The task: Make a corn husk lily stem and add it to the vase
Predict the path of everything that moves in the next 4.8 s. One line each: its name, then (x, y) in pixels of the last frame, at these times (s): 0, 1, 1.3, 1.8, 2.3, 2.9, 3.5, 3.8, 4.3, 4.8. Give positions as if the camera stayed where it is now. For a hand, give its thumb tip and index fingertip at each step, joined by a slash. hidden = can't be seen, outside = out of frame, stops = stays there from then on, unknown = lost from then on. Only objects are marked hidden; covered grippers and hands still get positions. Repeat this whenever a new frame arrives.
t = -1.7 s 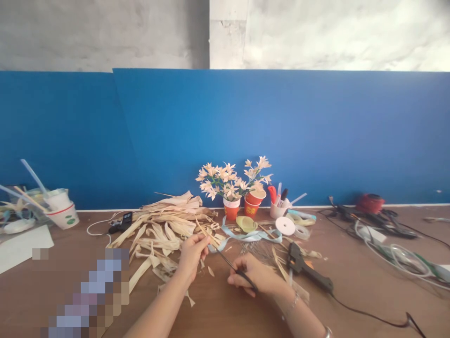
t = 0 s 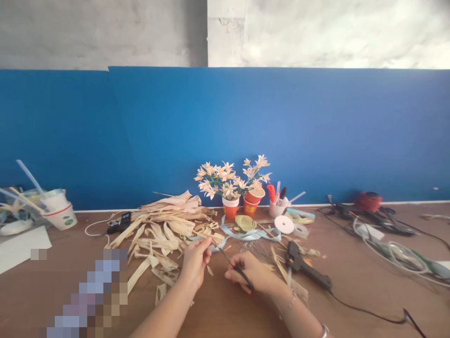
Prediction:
black-handled scissors: (233, 267) (237, 266) (237, 267) (236, 268) (235, 268) (237, 269) (242, 257) (246, 245) (247, 246) (243, 247)
thin corn husk strip: (208, 242) (207, 234) (209, 235) (211, 238) (211, 238) (212, 239) (224, 247) (237, 239) hidden hidden
wide tapered corn husk: hidden hidden hidden hidden hidden hidden hidden hidden (184, 225) (222, 236)
left hand: (213, 238)/(211, 243) (211, 237)/(210, 242) (213, 238)/(211, 244) (215, 241)/(212, 248) (216, 242)/(213, 249) (216, 241)/(213, 249) (227, 249)/(225, 256) (195, 237)/(199, 234) (187, 234)/(195, 232) (222, 261)/(233, 260)
right hand: (225, 275)/(233, 279) (232, 278)/(239, 284) (231, 279)/(237, 285) (231, 281)/(238, 288) (230, 281)/(238, 287) (233, 283)/(238, 287) (228, 254)/(233, 259) (241, 247)/(242, 247) (238, 243)/(239, 242) (232, 249)/(235, 252)

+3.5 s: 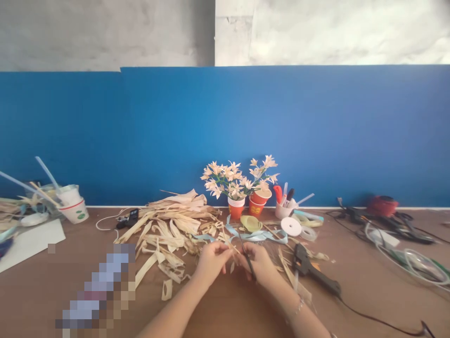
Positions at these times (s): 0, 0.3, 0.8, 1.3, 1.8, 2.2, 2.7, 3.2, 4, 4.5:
black-handled scissors: (247, 257) (251, 246) (252, 246) (248, 248) (247, 251) (253, 243) (249, 246) (239, 258) (249, 250) (248, 248)
thin corn husk strip: (229, 247) (242, 240) hidden hidden hidden hidden hidden hidden hidden hidden
wide tapered corn husk: hidden hidden (189, 223) (228, 235) (221, 238) (224, 239) (222, 239) (221, 238) (225, 243) (225, 243)
left hand: (232, 249)/(230, 255) (200, 236)/(204, 233) (192, 233)/(200, 230) (227, 261)/(238, 261) (234, 249)/(232, 254) (234, 248)/(233, 250) (223, 237)/(222, 244) (223, 237)/(228, 240) (234, 242)/(234, 253) (237, 246)/(237, 253)
right hand: (233, 254)/(238, 259) (246, 247)/(247, 247) (243, 244)/(244, 242) (237, 249)/(240, 252) (234, 252)/(240, 251) (241, 247)/(246, 246) (236, 251)/(242, 249) (228, 263)/(232, 261) (237, 251)/(244, 258) (239, 252)/(244, 259)

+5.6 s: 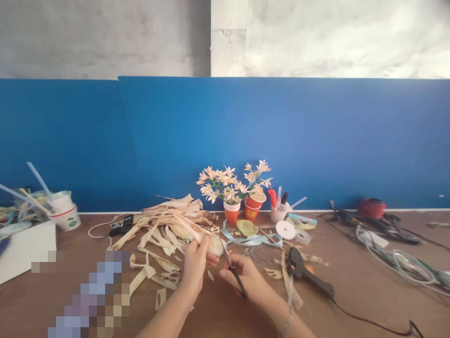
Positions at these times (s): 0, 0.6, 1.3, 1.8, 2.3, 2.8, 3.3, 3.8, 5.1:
black-handled scissors: (231, 267) (233, 266) (235, 271) (236, 275) stops
right hand: (219, 272)/(227, 276) (221, 274)/(230, 277) (224, 281)/(232, 284) (228, 286)/(234, 288) (228, 292)/(234, 291) stops

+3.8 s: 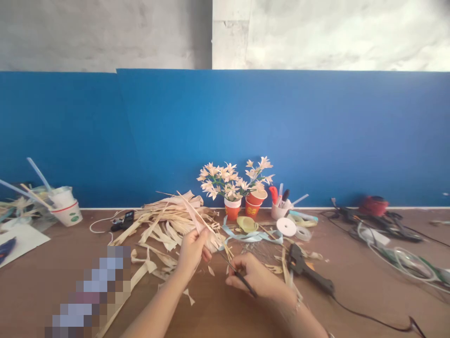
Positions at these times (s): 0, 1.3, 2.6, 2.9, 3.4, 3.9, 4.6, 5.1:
left hand: (210, 228)/(210, 238) (213, 231)/(212, 240) (211, 229)/(212, 241) (210, 229)/(211, 240) (214, 231)/(213, 242) (217, 234)/(214, 243) (209, 233)/(208, 240) (215, 239)/(211, 246)
right hand: (228, 283)/(232, 284) (227, 286)/(232, 285) (227, 279)/(231, 280) (226, 277)/(232, 278) (224, 274)/(230, 275) (225, 272)/(231, 274) (229, 281)/(231, 283) (230, 282)/(235, 286)

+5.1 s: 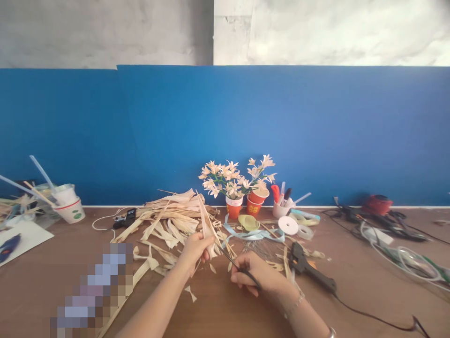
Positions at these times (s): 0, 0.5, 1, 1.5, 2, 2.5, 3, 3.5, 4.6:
right hand: (231, 279)/(236, 284) (233, 280)/(235, 284) (234, 281)/(237, 284) (230, 278)/(235, 282) (227, 275)/(232, 276) stops

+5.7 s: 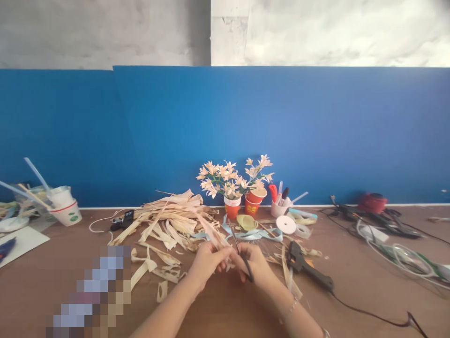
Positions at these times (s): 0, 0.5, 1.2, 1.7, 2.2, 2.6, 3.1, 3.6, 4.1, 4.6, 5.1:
black-handled scissors: (241, 253) (247, 244) (230, 263) (231, 263) (231, 261) (231, 262) (232, 265) (233, 267) (234, 268) (234, 272) (234, 275)
wide tapered corn husk: (214, 238) (189, 220) (200, 227) (201, 228) (200, 227) (199, 226) (200, 225) (202, 225) (204, 224) stops
left hand: (230, 248)/(229, 256) (203, 224)/(198, 238) (209, 229)/(204, 247) (210, 230)/(206, 247) (209, 230)/(205, 248) (209, 229)/(204, 246) (210, 229)/(205, 244) (211, 229)/(206, 243) (213, 232)/(209, 239) stops
right hand: (227, 255)/(234, 262) (236, 247)/(241, 256) (220, 272)/(225, 274) (219, 268)/(227, 273) (219, 267)/(230, 273) (219, 271)/(230, 274) (219, 273)/(230, 275) (219, 274)/(230, 277) (222, 276)/(232, 280) (223, 282)/(234, 284) (225, 286)/(233, 287)

